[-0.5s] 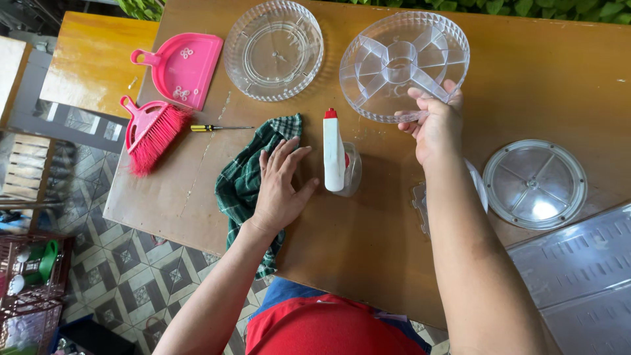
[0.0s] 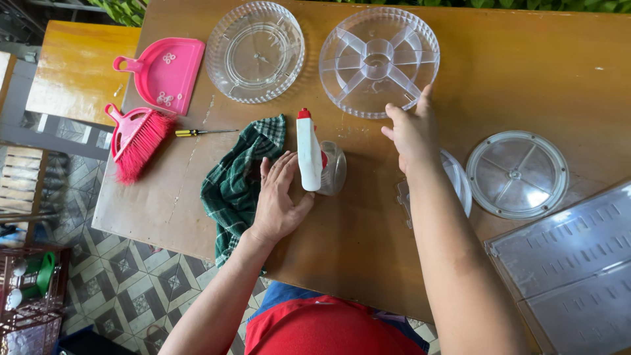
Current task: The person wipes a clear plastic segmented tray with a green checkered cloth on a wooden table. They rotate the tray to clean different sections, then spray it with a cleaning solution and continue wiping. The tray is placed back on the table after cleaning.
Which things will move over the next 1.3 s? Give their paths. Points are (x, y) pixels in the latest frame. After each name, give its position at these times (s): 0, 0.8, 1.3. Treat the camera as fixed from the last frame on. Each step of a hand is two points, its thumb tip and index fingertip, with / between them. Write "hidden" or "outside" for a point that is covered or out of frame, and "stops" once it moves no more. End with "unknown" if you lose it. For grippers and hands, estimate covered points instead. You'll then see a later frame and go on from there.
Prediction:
spray bottle with white and red trigger head: (319, 162) (393, 120) (494, 79)
left hand: (310, 194)/(300, 154) (315, 203)/(319, 155) (374, 195)/(378, 157)
right hand: (389, 109)/(430, 86) (369, 133)/(418, 107) (445, 98)/(502, 63)

